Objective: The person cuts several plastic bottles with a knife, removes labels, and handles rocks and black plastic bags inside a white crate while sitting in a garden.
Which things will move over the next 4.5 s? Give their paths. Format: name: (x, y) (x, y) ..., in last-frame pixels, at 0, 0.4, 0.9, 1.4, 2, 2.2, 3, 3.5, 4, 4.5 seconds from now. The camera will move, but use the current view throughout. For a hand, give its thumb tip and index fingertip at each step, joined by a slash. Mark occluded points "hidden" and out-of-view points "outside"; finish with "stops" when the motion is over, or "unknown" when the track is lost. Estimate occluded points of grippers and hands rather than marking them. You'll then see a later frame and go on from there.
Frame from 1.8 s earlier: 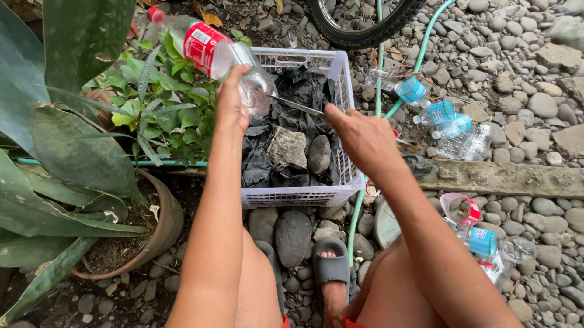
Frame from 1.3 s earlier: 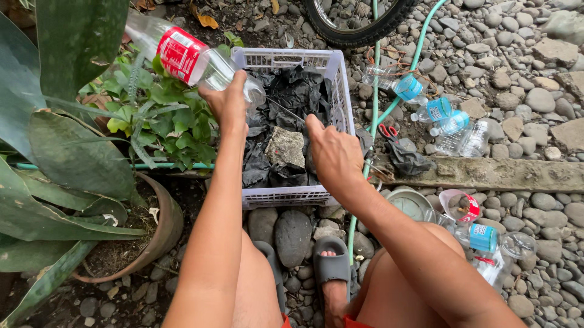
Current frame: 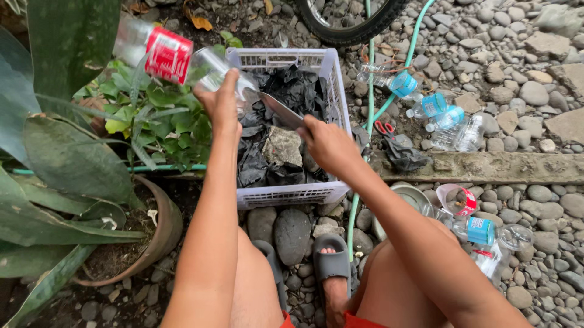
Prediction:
clear cut Coca-Cola bottle with red label and cap: (173, 57) (175, 62) (190, 79) (189, 80) (174, 52) (174, 52) (175, 52) (178, 52) (180, 61) (175, 65)
left hand: (235, 72)/(201, 75) (233, 71)/(202, 79) (214, 61)/(230, 64) (208, 61)/(238, 60) (219, 62)/(234, 52) (221, 62)/(233, 55) (216, 61)/(229, 52) (211, 61)/(230, 53) (203, 61)/(222, 53) (213, 62)/(227, 58)
right hand: (298, 127)/(306, 131) (289, 130)/(297, 133) (310, 125)/(321, 129) (302, 131)/(316, 140) (296, 134)/(306, 147) (293, 133)/(301, 138) (294, 133)/(304, 139) (296, 129)/(303, 142) (291, 130)/(298, 143) (298, 129)/(312, 129)

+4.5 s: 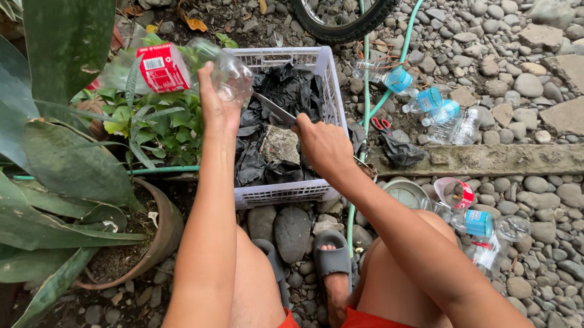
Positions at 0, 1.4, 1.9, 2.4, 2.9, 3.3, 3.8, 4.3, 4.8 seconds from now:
clear cut Coca-Cola bottle with red label and cap: (170, 68) (205, 55) (225, 65) (300, 70) (362, 78) (387, 121) (443, 170) (465, 227) (483, 257)
large steel kitchen knife: (288, 118) (323, 80) (320, 73) (331, 76) (385, 78) (414, 118) (469, 165) (428, 158) (394, 111)
left hand: (207, 65)/(221, 60) (223, 58)/(255, 61) (264, 77)/(280, 80) (299, 122)/(291, 106) (351, 124)/(341, 110) (396, 150)/(389, 137) (386, 154)/(381, 146) (375, 130)/(364, 137) (357, 113)/(345, 119)
right hand: (294, 128)/(308, 129) (311, 94)/(314, 91) (309, 90)/(309, 85) (314, 94)/(319, 89) (368, 99)/(375, 93) (404, 142)/(414, 138) (456, 185)/(466, 187) (427, 173)/(434, 170) (393, 125)/(403, 116)

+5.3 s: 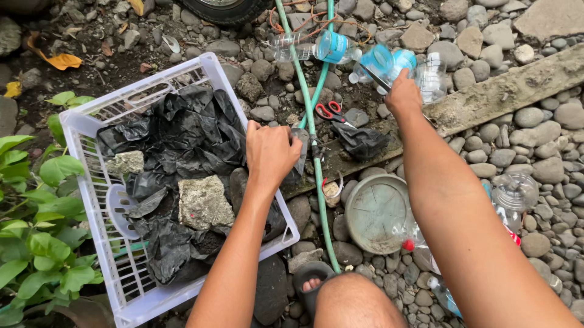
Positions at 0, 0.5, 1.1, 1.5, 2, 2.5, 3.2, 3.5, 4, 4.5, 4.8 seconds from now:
large steel kitchen knife: (382, 83) (387, 81) (333, 107) (240, 170) (197, 234) (202, 195) (198, 197) (177, 171) (144, 208) (146, 273) (151, 306)
clear cut water bottle with blue label: (376, 62) (379, 78) (320, 113) (186, 211) (120, 309) (147, 248) (144, 254) (155, 245) (170, 244) (165, 253) (164, 264)
left hand: (297, 137)/(287, 144) (298, 142)/(285, 147) (255, 204)/(243, 190) (223, 227)/(155, 195) (173, 272)/(117, 226) (186, 234)/(133, 203) (181, 238)/(141, 209) (198, 236)/(146, 200) (202, 240)/(165, 208) (198, 242)/(152, 203) (196, 249)/(163, 210)
right hand: (393, 95)/(406, 76) (402, 93)/(401, 86) (364, 122)/(361, 104) (267, 180)/(253, 170) (215, 257)/(223, 243) (219, 213)/(214, 177) (220, 222)/(197, 176) (207, 178)/(201, 157) (179, 165)/(190, 159) (142, 233)/(170, 225) (145, 287)/(161, 274)

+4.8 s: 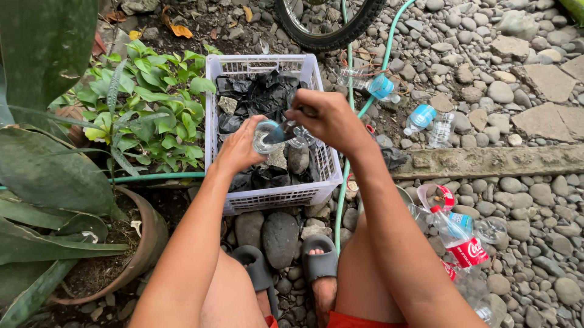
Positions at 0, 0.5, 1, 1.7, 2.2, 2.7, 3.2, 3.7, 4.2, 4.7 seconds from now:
large steel kitchen knife: (285, 130) (266, 130) (263, 108) (255, 98) (254, 97) (250, 98) (248, 93) (257, 96) (261, 106) (264, 114)
smooth oval dark grey stone: (297, 159) (297, 159) (297, 159) (300, 160) (300, 157) (297, 152) (314, 117) (276, 55) (255, 53) (258, 70)
left hand: (268, 153)/(262, 118) (264, 159)/(256, 118) (269, 117)/(265, 103) (259, 105)/(259, 106) (259, 105)/(259, 107) (256, 106)/(256, 106) (254, 104)/(254, 104) (262, 105)/(261, 105) (269, 110)/(267, 108) (269, 108)/(270, 104)
right hand: (289, 117)/(302, 111) (266, 132)/(266, 122) (256, 94)/(261, 99) (297, 152)/(313, 161) (290, 163)/(314, 142) (291, 170)/(310, 143) (316, 118)/(309, 113) (267, 76)/(272, 32) (250, 87)/(252, 27) (251, 92)/(249, 44)

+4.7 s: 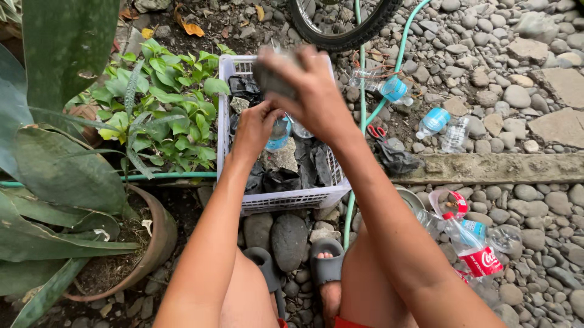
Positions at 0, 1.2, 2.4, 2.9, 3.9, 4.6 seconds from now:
large steel kitchen knife: (276, 117) (293, 133) (282, 126) (305, 69) (282, 73) (275, 134)
clear cut water bottle with blue label: (277, 133) (278, 139) (228, 94) (263, 99) (233, 93) (213, 98)
smooth oval dark grey stone: (276, 75) (314, 175) stops
left hand: (281, 111)/(282, 106) (276, 125)/(273, 104) (232, 95)/(209, 87) (269, 121)/(247, 82) (221, 85)/(245, 89) (199, 87)/(216, 90)
right hand: (266, 96)/(266, 48) (298, 137)/(305, 131) (292, 137)/(292, 138) (300, 108)/(305, 83) (279, 112)/(277, 85) (282, 140)/(290, 135)

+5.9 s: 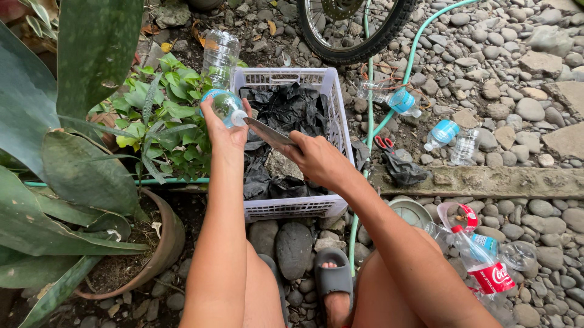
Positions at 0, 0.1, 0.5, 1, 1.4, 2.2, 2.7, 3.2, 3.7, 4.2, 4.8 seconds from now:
large steel kitchen knife: (282, 142) (282, 142) (281, 140) (281, 148) (277, 139) (279, 137) (278, 143) (320, 107) (323, 94) (313, 129) (313, 130)
clear cut water bottle with blue label: (221, 106) (221, 104) (214, 99) (214, 98) (212, 104) (212, 96) (214, 90) (220, 81) (277, 99) (285, 110) (290, 112)
left hand: (208, 94)/(221, 95) (207, 94)/(222, 96) (210, 91)/(224, 92) (209, 89)/(223, 91) (209, 92)/(221, 96) (207, 88)/(223, 91) (213, 86)/(227, 87) (229, 85)/(232, 86) (258, 92)/(265, 95) (267, 106)/(274, 110) (268, 108)/(279, 119)
right hand: (283, 147)/(297, 149) (283, 147)/(297, 149) (286, 146)/(295, 147) (281, 148)/(284, 160) (281, 147)/(289, 146) (282, 143)/(295, 146) (278, 135)/(283, 156) (326, 99)/(323, 123) (327, 86)/(311, 84) (301, 111)/(298, 128) (300, 108)/(296, 132)

